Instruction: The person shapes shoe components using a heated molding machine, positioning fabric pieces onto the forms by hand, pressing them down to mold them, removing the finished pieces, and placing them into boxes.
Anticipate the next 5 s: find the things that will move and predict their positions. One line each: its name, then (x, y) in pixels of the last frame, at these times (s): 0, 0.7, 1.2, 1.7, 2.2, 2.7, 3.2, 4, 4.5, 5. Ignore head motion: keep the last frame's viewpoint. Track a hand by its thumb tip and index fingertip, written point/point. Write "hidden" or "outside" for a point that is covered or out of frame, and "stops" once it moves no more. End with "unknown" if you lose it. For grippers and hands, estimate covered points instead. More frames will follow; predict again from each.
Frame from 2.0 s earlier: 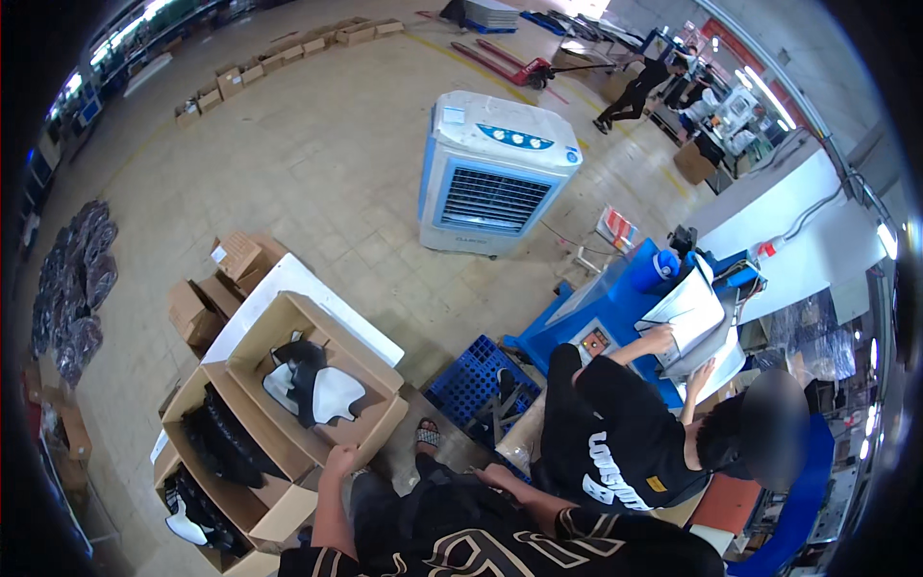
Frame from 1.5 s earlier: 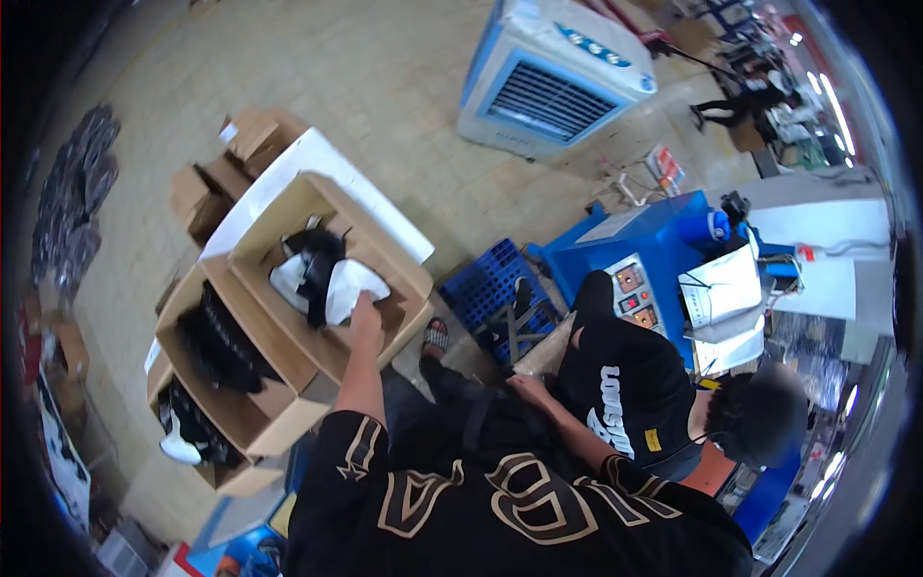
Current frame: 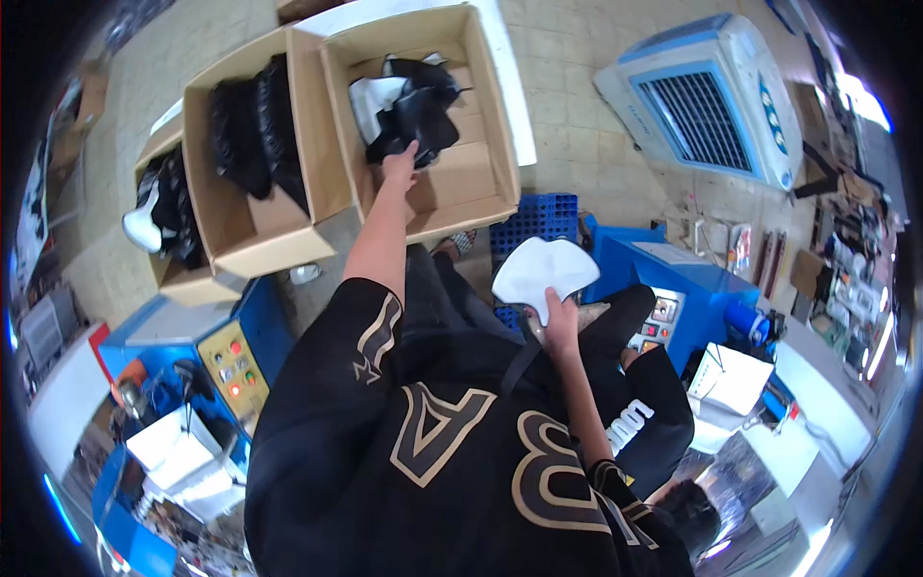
stack of black-and-white shoe pieces: (545, 271) (486, 255) (540, 252) (533, 304) (501, 261) (345, 274) (200, 344) hidden hidden hidden
white-lined black shoe piece: hidden hidden hidden hidden hidden hidden hidden hidden (188, 355) (251, 394)
left hand: (418, 144)/(410, 157) (431, 197)/(425, 181) (463, 169)/(465, 158) (424, 123)/(413, 121) (534, 313)/(529, 298) (396, 274)/(385, 243) (290, 383)/(307, 392) (366, 371)/(378, 365) (244, 405)/(259, 386) (259, 409)/(260, 401)
right hand: (547, 288)/(539, 281) (507, 255)/(504, 243) (539, 261)/(529, 252) (542, 314)/(539, 309) (535, 265)/(522, 269) (401, 256)/(397, 245) (210, 321)/(208, 312) (182, 334)/(186, 332) (179, 356)/(182, 346) (151, 433)/(150, 418)

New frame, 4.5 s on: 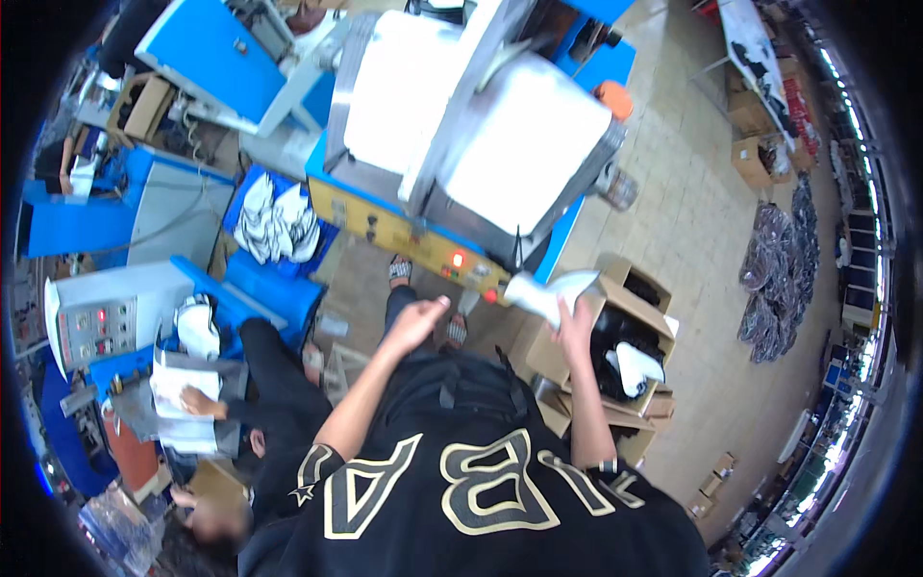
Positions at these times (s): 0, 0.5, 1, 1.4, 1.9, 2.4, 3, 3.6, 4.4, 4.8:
white-lined black shoe piece: (548, 296) (437, 283) (356, 224) (355, 252) (335, 281) (385, 263) (417, 226) (471, 104) (483, 85) (487, 84)
white-lined black shoe piece: hidden (497, 52) (624, 172) (614, 382) (636, 365) (639, 372) (632, 359) stops
left hand: (444, 301)/(442, 313) (413, 277)/(418, 276) (344, 213)/(344, 210) (349, 229)/(353, 221) (330, 258)/(328, 250) (376, 235)/(375, 231) (403, 198)/(401, 198) (467, 71)/(481, 61) (471, 106)/(487, 67) (459, 106)/(489, 81)
right hand: (560, 295)/(559, 295) (572, 177)/(576, 188) (611, 198)/(607, 201) (625, 380)/(628, 378) (640, 380)/(640, 383) (608, 346)/(609, 345) (442, 223)/(446, 216) (525, 88)/(529, 72) (494, 126)/(517, 67) (494, 120)/(512, 70)

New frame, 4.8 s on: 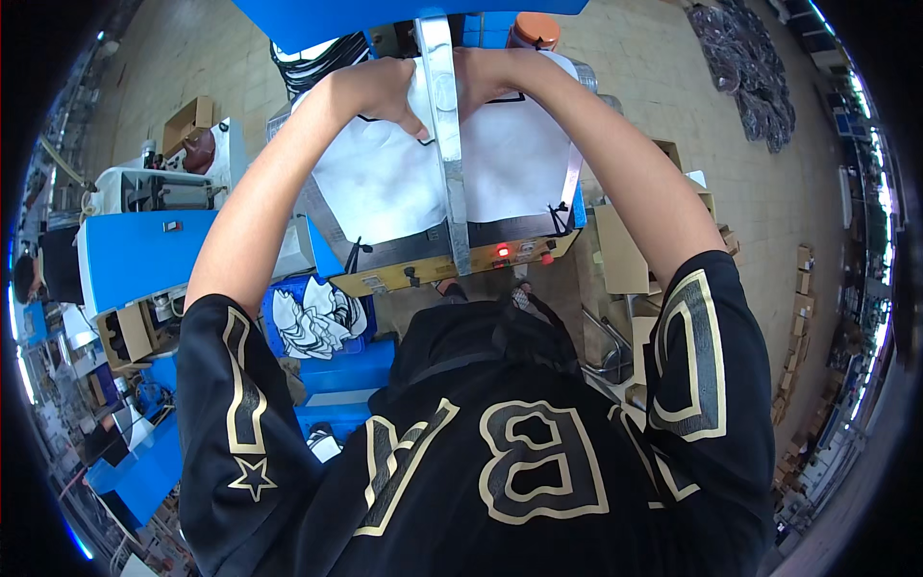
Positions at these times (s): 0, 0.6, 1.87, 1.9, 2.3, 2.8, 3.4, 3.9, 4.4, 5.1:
left hand: (418, 139)/(421, 94) (423, 134)/(415, 87) (421, 137)/(431, 87) (421, 137)/(431, 87) (423, 77)/(432, 80) (414, 66)/(408, 76) (409, 72)/(408, 71) (402, 142)/(398, 106) (397, 300)/(395, 299) (430, 284)/(427, 285)
right hand: (454, 127)/(430, 66) (459, 111)/(442, 84) (457, 122)/(440, 64) (458, 122)/(440, 64) (446, 82)/(440, 65) (453, 63)/(460, 67) (460, 63)/(462, 53) (510, 131)/(517, 97) (566, 305)/(563, 294) (642, 247)/(641, 241)

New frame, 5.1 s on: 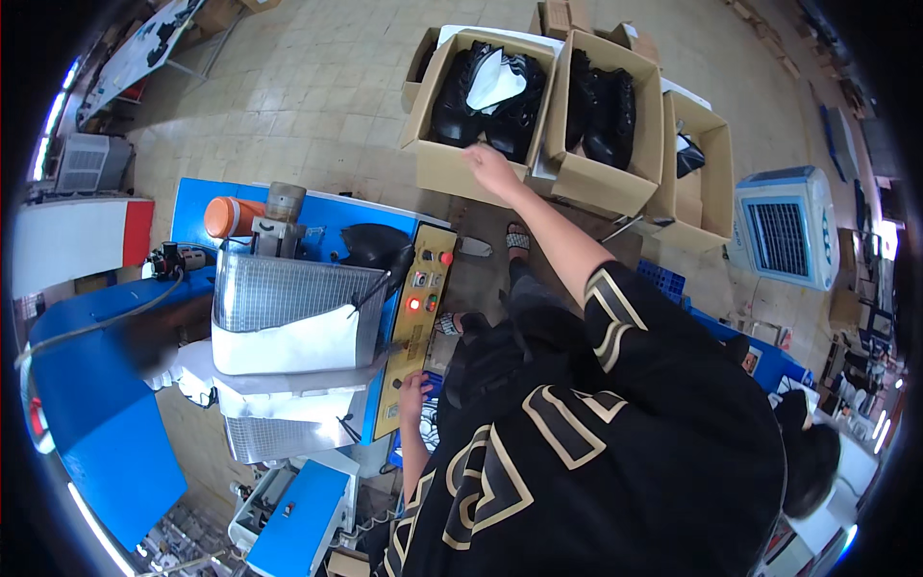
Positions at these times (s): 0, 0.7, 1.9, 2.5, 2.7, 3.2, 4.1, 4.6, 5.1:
white-lined black shoe piece: hidden hidden hidden hidden hidden hidden hidden (427, 214) (413, 279)
left hand: (417, 373)/(422, 371) (487, 366)/(488, 369) (504, 364)/(505, 366) (498, 350)/(496, 355) (490, 345)/(490, 349) (478, 352)/(480, 354) (486, 368)/(495, 366) (423, 340)/(419, 335) (404, 329)/(393, 323)
right hand: (466, 160)/(463, 156) (490, 115)/(475, 112) (464, 152)/(442, 136) (469, 153)/(456, 139) (450, 147)/(447, 143) (403, 234)/(422, 228) (400, 208)/(413, 204) (425, 169)/(426, 169) (409, 236)/(399, 236)

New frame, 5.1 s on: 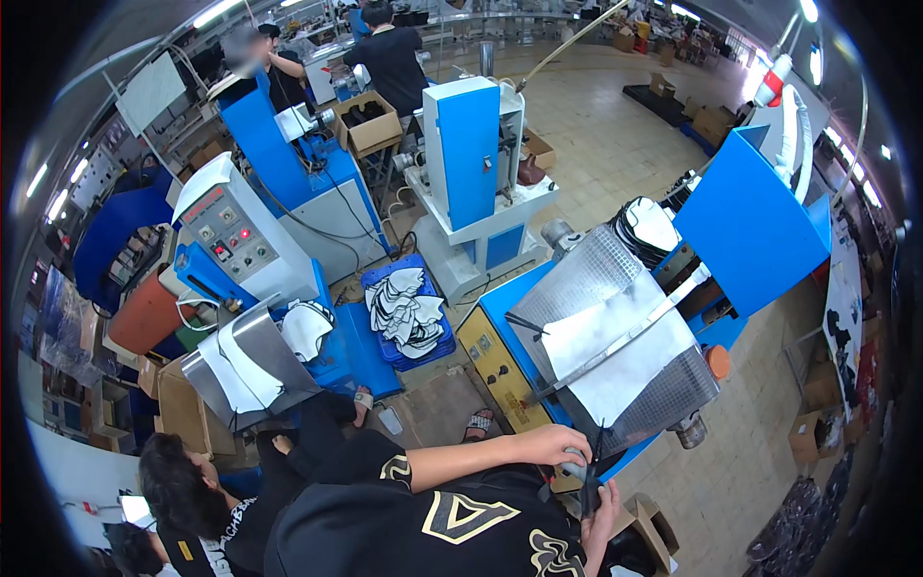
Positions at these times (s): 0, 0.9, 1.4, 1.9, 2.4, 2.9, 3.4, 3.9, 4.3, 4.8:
white-lined black shoe piece: hidden hidden hidden hidden hidden hidden (659, 289) (680, 291) (692, 472) outside
white-lined black shoe piece: (588, 480) (576, 472) (618, 473) (583, 443) (578, 415) (539, 379) (529, 381) (515, 379) (505, 384) (460, 391)
left hand: (579, 464)/(587, 459) (557, 462)/(545, 465) (557, 425)/(548, 425) (573, 423)/(575, 413) (558, 412)/(561, 405) (534, 352)/(533, 347) (531, 358)/(529, 355) (525, 349)/(522, 340) (520, 359)/(516, 350) (474, 374)/(471, 360)
right hand: (605, 490)/(609, 481) (618, 483)/(619, 476) (645, 471)/(642, 470) (693, 547)/(735, 452) (617, 491)/(663, 409) (675, 338)/(677, 342) (658, 321)/(665, 317) (668, 319)/(672, 314) (698, 490)/(695, 486) outside

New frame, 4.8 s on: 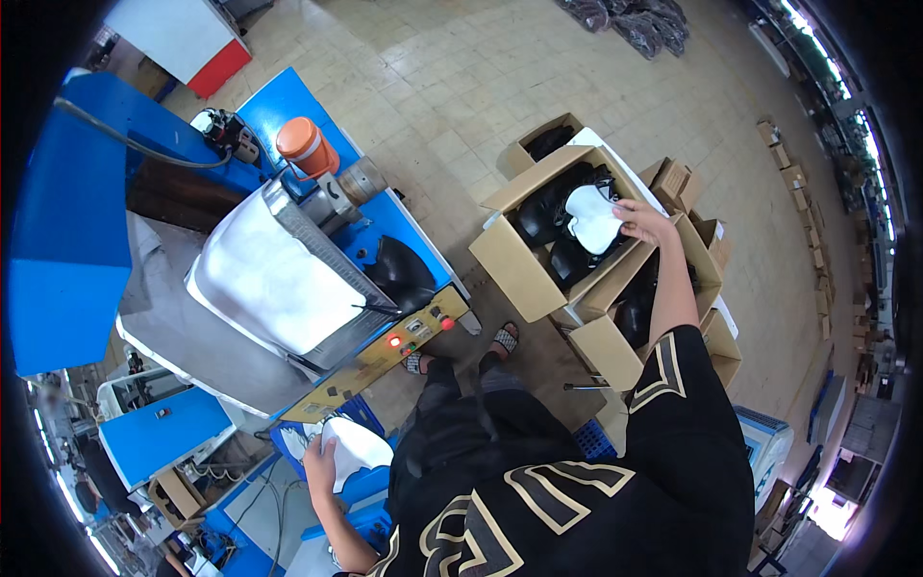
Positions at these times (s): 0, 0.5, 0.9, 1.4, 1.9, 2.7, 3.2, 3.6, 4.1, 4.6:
white-lined black shoe piece: (355, 447) (382, 444) (359, 409) (326, 367) (232, 308) (230, 279) (235, 274) (234, 271) (229, 272) (226, 276)
left hand: (333, 441)/(323, 437) (358, 441)/(346, 440) (327, 411)/(319, 411) (290, 365)/(289, 362) (212, 290)/(200, 276) (246, 301)/(214, 258) (246, 305)/(228, 265) (241, 305)/(238, 268) (237, 312)/(231, 268) (232, 315)/(228, 271)
right hand: (611, 211)/(609, 207) (587, 220)/(599, 199) (514, 257)/(513, 246) (329, 350)/(332, 341) (242, 278)/(223, 264) (254, 295)/(230, 236) (262, 280)/(231, 236) stops

